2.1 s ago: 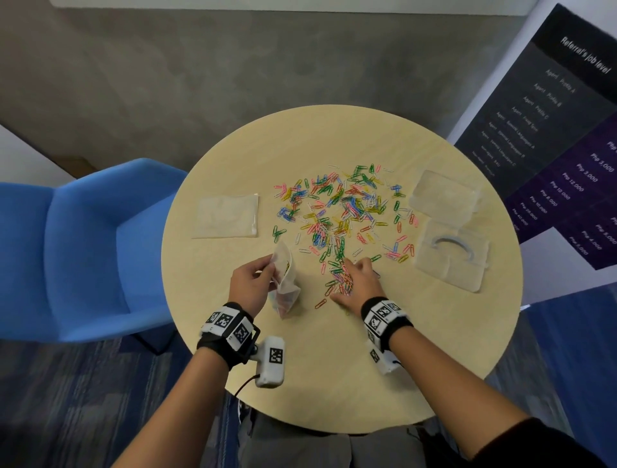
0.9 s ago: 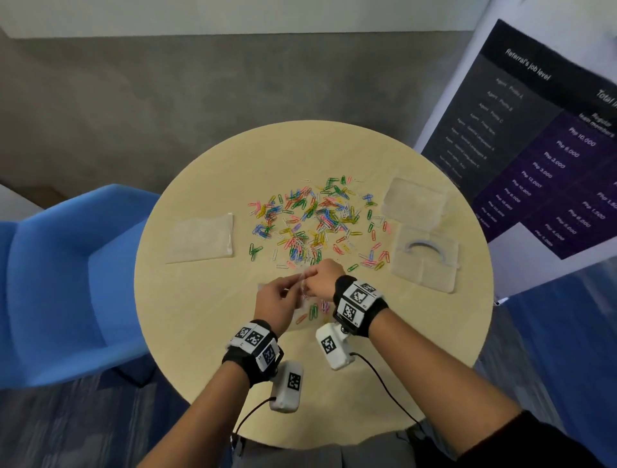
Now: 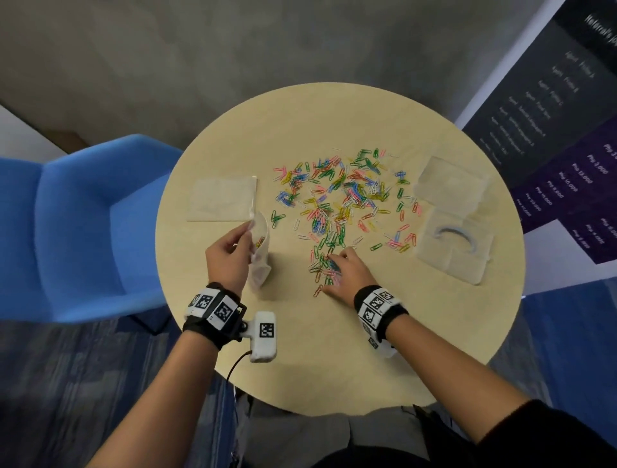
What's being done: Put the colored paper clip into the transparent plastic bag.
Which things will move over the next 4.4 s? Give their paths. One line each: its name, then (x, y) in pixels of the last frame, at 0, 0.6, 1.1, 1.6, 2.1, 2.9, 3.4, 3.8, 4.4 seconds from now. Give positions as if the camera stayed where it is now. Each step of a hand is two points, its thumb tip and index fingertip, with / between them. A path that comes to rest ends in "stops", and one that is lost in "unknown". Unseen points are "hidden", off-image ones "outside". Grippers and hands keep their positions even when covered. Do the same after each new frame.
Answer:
transparent plastic bag: (259, 253) (268, 258) (300, 257) (303, 277) (277, 268) (280, 272) (306, 277) (316, 272) (317, 259)
bunch of colored paper clips: (333, 268) (330, 261) (351, 246) (310, 250) hidden hidden hidden hidden hidden
bunch of colored paper clips: hidden hidden hidden hidden (321, 258) (340, 275) (335, 240) (326, 240) hidden
left hand: (248, 235)/(252, 223) (262, 240)/(266, 231) (293, 251)/(296, 245) (300, 248)/(305, 242) (265, 248)/(270, 240) (272, 258)/(279, 250) (303, 246)/(308, 240) (317, 240)/(322, 233) (311, 242)/(318, 232)
right hand: (321, 288)/(332, 253) (340, 270)/(328, 259) (354, 249)/(350, 242) (313, 258)/(305, 245) (306, 261)/(312, 230) (348, 287)/(344, 283) (336, 235)/(334, 233) (331, 231)/(327, 243) (376, 205)/(375, 196)

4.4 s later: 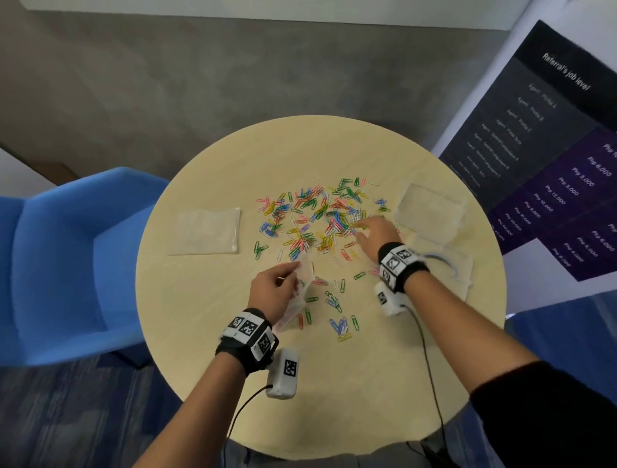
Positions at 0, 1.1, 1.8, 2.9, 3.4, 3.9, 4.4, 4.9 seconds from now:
transparent plastic bag: (299, 291) (298, 291) (313, 295) (298, 284) (304, 285) (306, 288) (305, 295) (295, 300)
bunch of colored paper clips: (359, 232) (365, 268) (320, 265) hidden hidden hidden hidden hidden
bunch of colored paper clips: hidden hidden hidden (350, 211) (343, 222) (362, 241) (313, 262) hidden
left hand: (292, 274)/(299, 263) (293, 274)/(299, 264) (316, 264)/(320, 259) (296, 258)/(299, 252) (303, 263)/(308, 256) (302, 268)/(309, 261) (308, 266)/(311, 257) (300, 266)/(303, 263)
right hand: (357, 234)/(356, 225) (363, 261)/(363, 261) (317, 261)/(321, 271) (359, 213)/(356, 213) (343, 237)/(344, 226) (366, 240)/(365, 237) (314, 270)/(312, 270) (305, 280)/(303, 280)

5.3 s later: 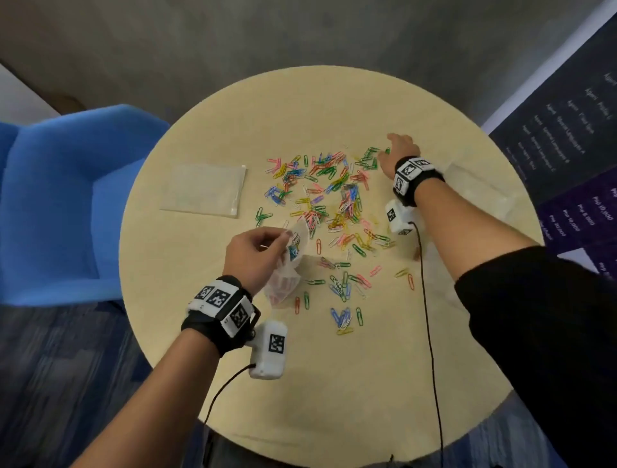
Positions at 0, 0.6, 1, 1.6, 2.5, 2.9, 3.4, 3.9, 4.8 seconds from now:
transparent plastic bag: (288, 265) (285, 267) (285, 272) (276, 284) (266, 268) (273, 274) (280, 277) (274, 284) (267, 276)
bunch of colored paper clips: (385, 152) (362, 182) (350, 203) (293, 246) hidden hidden hidden hidden hidden
bunch of colored paper clips: hidden hidden hidden hidden (337, 195) (351, 213) (304, 250) (291, 250) hidden
left hand: (287, 232)/(289, 236) (289, 232)/(290, 236) (293, 237)/(295, 241) (284, 242)/(289, 243) (264, 236)/(267, 240) (274, 242)/(277, 247) (284, 242)/(286, 247) (286, 249)/(289, 249) (271, 244)/(271, 249)
right hand: (381, 153)/(389, 140) (370, 183)/(367, 183) (357, 211)/(354, 201) (302, 256)/(288, 246) (336, 208)/(339, 187) (357, 211)/(357, 208) (303, 241)/(302, 235) (289, 259)/(288, 249) (365, 245)/(355, 240)

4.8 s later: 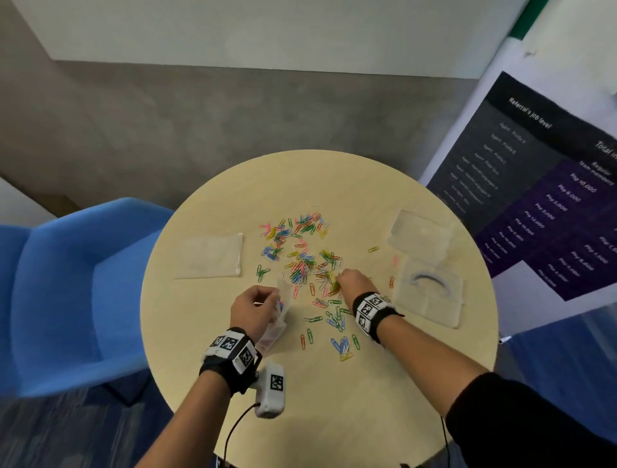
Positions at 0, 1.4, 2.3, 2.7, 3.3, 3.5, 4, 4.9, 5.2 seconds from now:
transparent plastic bag: (277, 317) (286, 317) (291, 319) (287, 323) (280, 323) (276, 319) (290, 327) (248, 330) (256, 331)
clear plastic lid with gray handle: (430, 291) (430, 291) (439, 297) (439, 303) stops
bunch of colored paper clips: hidden hidden hidden (344, 295) (330, 297) (343, 299) (299, 306) hidden hidden
left hand: (277, 291)/(278, 295) (286, 297)/(288, 299) (288, 305)/(289, 310) (283, 308)/(284, 311) (276, 306)/(276, 310) (272, 301)/(275, 303) (287, 300)/(289, 302) (239, 304)/(241, 304) (251, 307)/(253, 308)
right hand: (349, 282)/(340, 280) (311, 274)/(311, 274) (368, 267)/(387, 256) (345, 301)/(354, 284) (336, 312)/(329, 303) (346, 299)/(341, 298) (295, 298)/(294, 292) (315, 332)/(300, 310) (331, 348)/(323, 312)

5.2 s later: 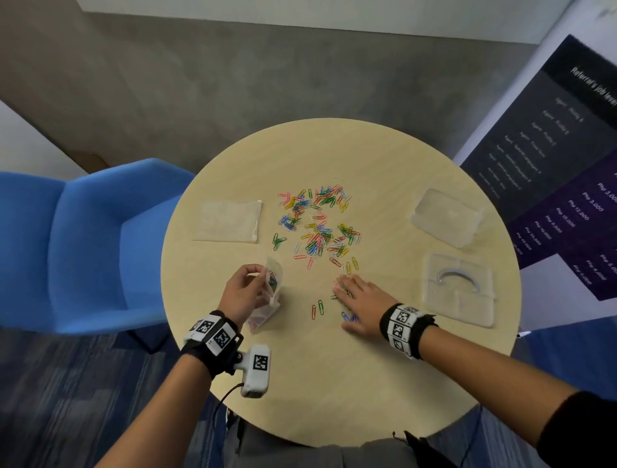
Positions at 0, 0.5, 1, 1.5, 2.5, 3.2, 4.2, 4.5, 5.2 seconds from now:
transparent plastic bag: (268, 295) (292, 292) (299, 299) (261, 284) (291, 288) (297, 301) (259, 299) (268, 299) (286, 294)
bunch of colored paper clips: (345, 294) (359, 284) (306, 272) hidden hidden hidden hidden hidden hidden
bunch of colored paper clips: hidden hidden hidden (277, 241) (349, 242) (305, 276) hidden hidden hidden
bunch of colored paper clips: hidden hidden hidden hidden hidden hidden (333, 280) (345, 279) (353, 278)
left hand: (265, 272)/(267, 273) (294, 269)/(294, 272) (300, 267)/(302, 269) (248, 261)/(249, 263) (288, 265)/(288, 268) (300, 272)/(300, 274) (253, 275)/(254, 277) (267, 274)/(268, 277) (285, 272)/(285, 275)
right hand: (342, 320)/(336, 285) (362, 278)/(360, 274) (313, 274)/(302, 270) (284, 244)/(276, 240) (351, 244)/(347, 238) (309, 281)/(298, 278) (325, 295)/(331, 262) (314, 350)/(305, 314) (358, 281)/(352, 277)

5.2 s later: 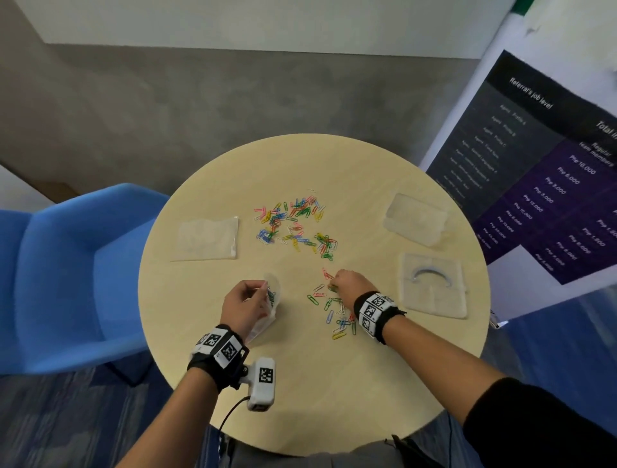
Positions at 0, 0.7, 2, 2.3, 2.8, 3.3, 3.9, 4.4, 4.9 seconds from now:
transparent plastic bag: (267, 306) (294, 307) (272, 309) (278, 308) (282, 314) (274, 300) (267, 278) (270, 279) (266, 285)
bunch of colored paper clips: (333, 285) (305, 282) hidden hidden hidden hidden hidden hidden hidden
bunch of colored paper clips: hidden hidden (324, 291) (339, 281) (291, 286) (278, 273) hidden hidden hidden
bunch of colored paper clips: hidden hidden hidden (304, 208) (304, 208) (304, 208) (299, 205) (303, 229) (266, 241)
left hand: (265, 284)/(265, 287) (297, 276)/(298, 279) (267, 285)/(269, 288) (276, 282)/(278, 286) (285, 281)/(286, 284) (271, 263)/(272, 263) (260, 254)/(261, 255) stops
right hand: (338, 286)/(332, 283) (305, 280)/(304, 279) (328, 294)/(326, 282) (336, 284)/(340, 280) (288, 292)/(289, 289) (284, 273)/(276, 269) (290, 206)/(297, 193) (308, 229)/(307, 229) (273, 242)/(267, 241)

